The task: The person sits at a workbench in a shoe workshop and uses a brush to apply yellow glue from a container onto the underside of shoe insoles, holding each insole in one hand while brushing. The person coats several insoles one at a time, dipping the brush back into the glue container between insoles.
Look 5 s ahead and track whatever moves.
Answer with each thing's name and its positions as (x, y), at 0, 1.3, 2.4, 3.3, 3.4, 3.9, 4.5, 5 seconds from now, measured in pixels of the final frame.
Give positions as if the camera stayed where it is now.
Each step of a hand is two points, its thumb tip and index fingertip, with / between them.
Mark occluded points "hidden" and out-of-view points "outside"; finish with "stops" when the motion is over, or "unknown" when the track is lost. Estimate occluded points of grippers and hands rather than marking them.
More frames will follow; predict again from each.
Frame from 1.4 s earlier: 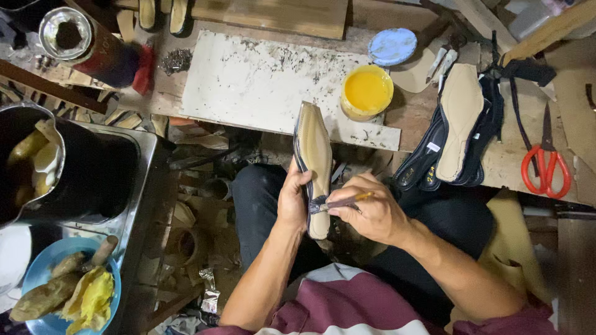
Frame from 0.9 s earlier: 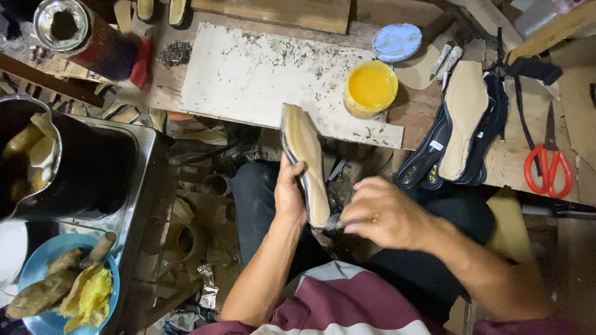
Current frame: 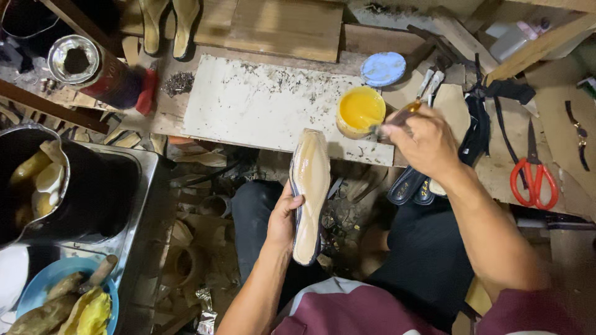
glue brush with maroon and yellow handle: (396, 117) (367, 167) (359, 234) (374, 226) (393, 215) (339, 202) (299, 178) (232, 59)
tan insole with black edge: (310, 194) (328, 182) (307, 171) (318, 171) (312, 166) (296, 168) (256, 170) (216, 43)
tan insole with black edge: hidden hidden hidden hidden hidden (259, 159) (219, 173) (223, 171)
left hand: (299, 200)/(306, 169) (321, 188)/(329, 155) (303, 172)/(300, 143) (308, 178)/(310, 145) (305, 177)/(297, 141) (292, 176)/(259, 150) (220, 180)/(204, 160) (225, 180)/(216, 163)
right hand: (386, 130)/(390, 127) (354, 177)/(351, 168) (343, 242)/(342, 230) (360, 231)/(361, 220) (373, 214)/(376, 203) (332, 219)/(337, 185) (294, 208)/(296, 162) (216, 78)/(231, 38)

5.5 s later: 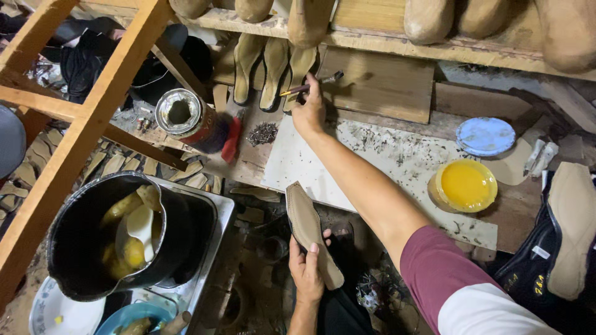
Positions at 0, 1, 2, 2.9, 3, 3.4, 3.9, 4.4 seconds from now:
glue brush with maroon and yellow handle: (309, 86) (409, 237) (544, 204) (538, 207) (557, 199) (513, 275) (483, 295) (472, 332)
tan insole with black edge: (300, 73) (324, 106) stops
tan insole with black edge: (311, 233) (383, 292) (413, 334) (414, 331) outside outside outside (435, 317)
left hand: (314, 245)/(304, 224) (382, 294)/(380, 257) (403, 321)/(408, 274) (402, 319)/(402, 266) (407, 323)/(407, 267) outside/(435, 273) (409, 303)/(435, 271) (411, 294)/(432, 262)
right hand: (290, 93)/(309, 62) (404, 241)/(400, 221) (521, 214)/(527, 207) (526, 218)/(533, 214) (527, 216)/(530, 211) (487, 281)/(491, 273) (467, 309)/(466, 297) outside

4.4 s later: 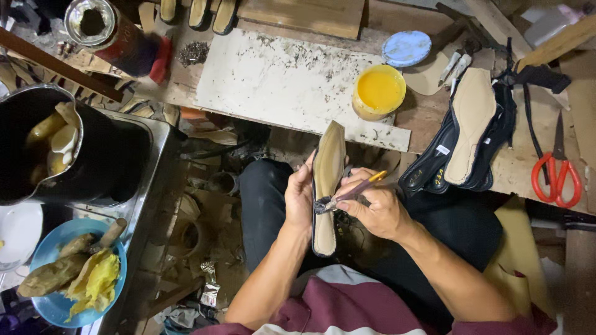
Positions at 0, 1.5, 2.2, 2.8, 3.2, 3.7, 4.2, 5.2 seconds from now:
glue brush with maroon and yellow handle: (352, 192) (411, 86) (402, 85) (405, 121) (366, 175) (352, 185) (360, 217) (349, 204)
tan insole with black edge: (327, 186) (311, 183) (322, 190) (331, 193) (326, 188) (328, 176) (313, 150) (315, 158)
left hand: (304, 166)/(329, 144) (291, 167)/(305, 144) (305, 180)/(326, 149) (313, 185)/(331, 157) (311, 178)/(329, 151) (312, 165)/(328, 140) (294, 145)/(307, 124) (299, 149)/(309, 128)
right hand: (339, 205)/(340, 197) (394, 96)/(400, 91) (390, 93)/(397, 90) (387, 133)/(388, 126) (358, 184)/(358, 176) (340, 197)/(342, 189) (343, 220)/(346, 207) (337, 208)/(339, 196)

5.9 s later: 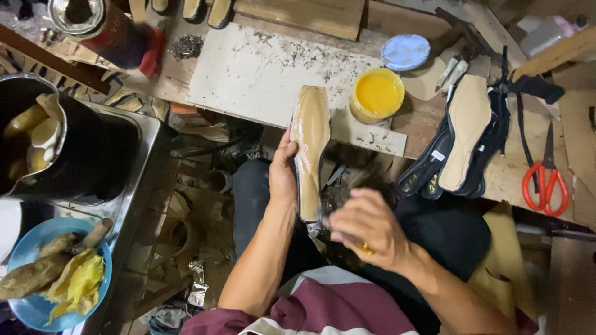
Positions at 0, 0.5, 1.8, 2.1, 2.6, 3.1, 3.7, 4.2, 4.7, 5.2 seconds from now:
glue brush with maroon and yellow handle: (348, 238) (399, 153) (434, 221) (427, 212) (482, 141) (510, 150) (543, 196) (452, 185) (427, 175) (446, 106)
tan insole with black edge: (310, 151) (345, 200) outside outside outside stops
tan insole with black edge: (466, 130) (466, 130) (466, 130) (466, 130) (466, 130) (501, 127) (514, 163) (421, 157) (381, 224) (333, 206)
bunch of black and tan insoles: (430, 161) (430, 161) (430, 161) (430, 161) (430, 161) (430, 161) (462, 122) (408, 156) (372, 211) (320, 190)
left hand: (293, 145)/(300, 121) (336, 187)/(348, 170) (245, 10)/outside outside (279, 77)/(276, 64) (400, 204)/(395, 176) (441, 170)/(452, 130) (414, 200)/(409, 173) (392, 252)/(409, 238) (334, 211)/(347, 203)
right hand: (336, 234)/(337, 220) (383, 179)/(405, 134) (437, 210)/(435, 191) (421, 209)/(431, 188) (444, 157)/(493, 131) (494, 166)/(533, 143) (516, 202)/(565, 190) (427, 201)/(469, 178) (414, 199)/(449, 163) (431, 109)/(429, 102)

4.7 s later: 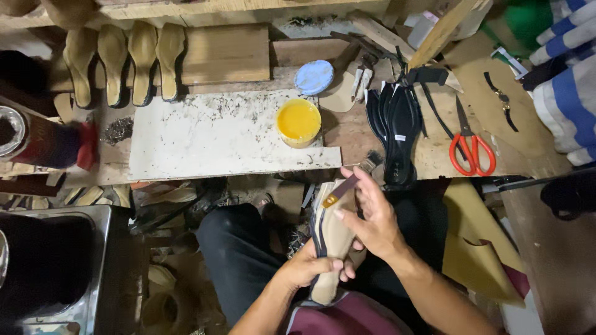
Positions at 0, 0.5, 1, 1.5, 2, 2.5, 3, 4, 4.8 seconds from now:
glue brush with maroon and yellow handle: (347, 184) (339, 122) (297, 106) (319, 100) (307, 167) (298, 193) (282, 253) (296, 115) (320, 142)
tan insole with black edge: (333, 238) (290, 235) (271, 238) (268, 236) (287, 230) (286, 219) (265, 198) (257, 223) (277, 224)
bunch of black and tan insoles: (319, 229) (273, 223) (256, 228) (253, 224) (271, 216) (270, 208) (248, 193) (239, 213) (261, 212)
left hand: (341, 264)/(357, 244) (284, 242)/(297, 229) (264, 247)/(270, 226) (253, 241)/(262, 219) (273, 236)/(283, 210) (257, 215)/(291, 206) (251, 212)/(255, 187) (241, 233)/(252, 212) (258, 236)/(270, 210)
right hand: (344, 209)/(361, 168) (327, 128)/(327, 122) (288, 120)/(295, 113) (311, 116)/(317, 112) (291, 179)/(296, 170) (288, 211)/(287, 206) (274, 264)/(272, 253) (289, 127)/(297, 120) (307, 158)/(305, 151)

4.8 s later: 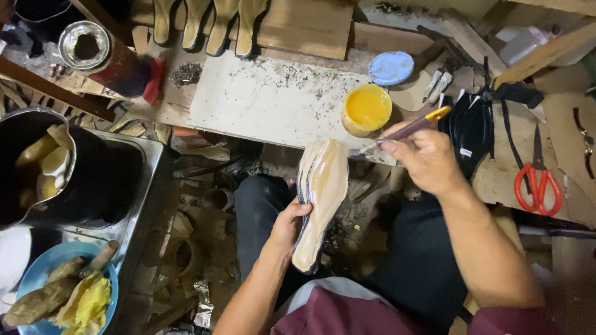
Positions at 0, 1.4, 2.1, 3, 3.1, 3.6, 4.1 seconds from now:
glue brush with maroon and yellow handle: (404, 132) (347, 217) (344, 226) (390, 184) (406, 162) (410, 152) (367, 194)
tan insole with black edge: (322, 203) (313, 169) (316, 164) (326, 187) (333, 189) (334, 194) (290, 162)
bunch of black and tan insoles: (305, 188) (290, 156) (292, 152) (304, 171) (312, 173) (313, 176) (258, 155)
left hand: (307, 208)/(321, 188) (302, 173)/(306, 154) (309, 173)/(307, 151) (313, 197)/(320, 172) (320, 200)/(327, 174) (314, 205)/(329, 178) (287, 175)/(283, 153)
right hand: (385, 145)/(384, 137) (335, 225)/(336, 215) (336, 230)/(336, 218) (368, 192)/(368, 182) (386, 165)/(386, 156) (386, 152)/(389, 145) (360, 199)/(360, 185)

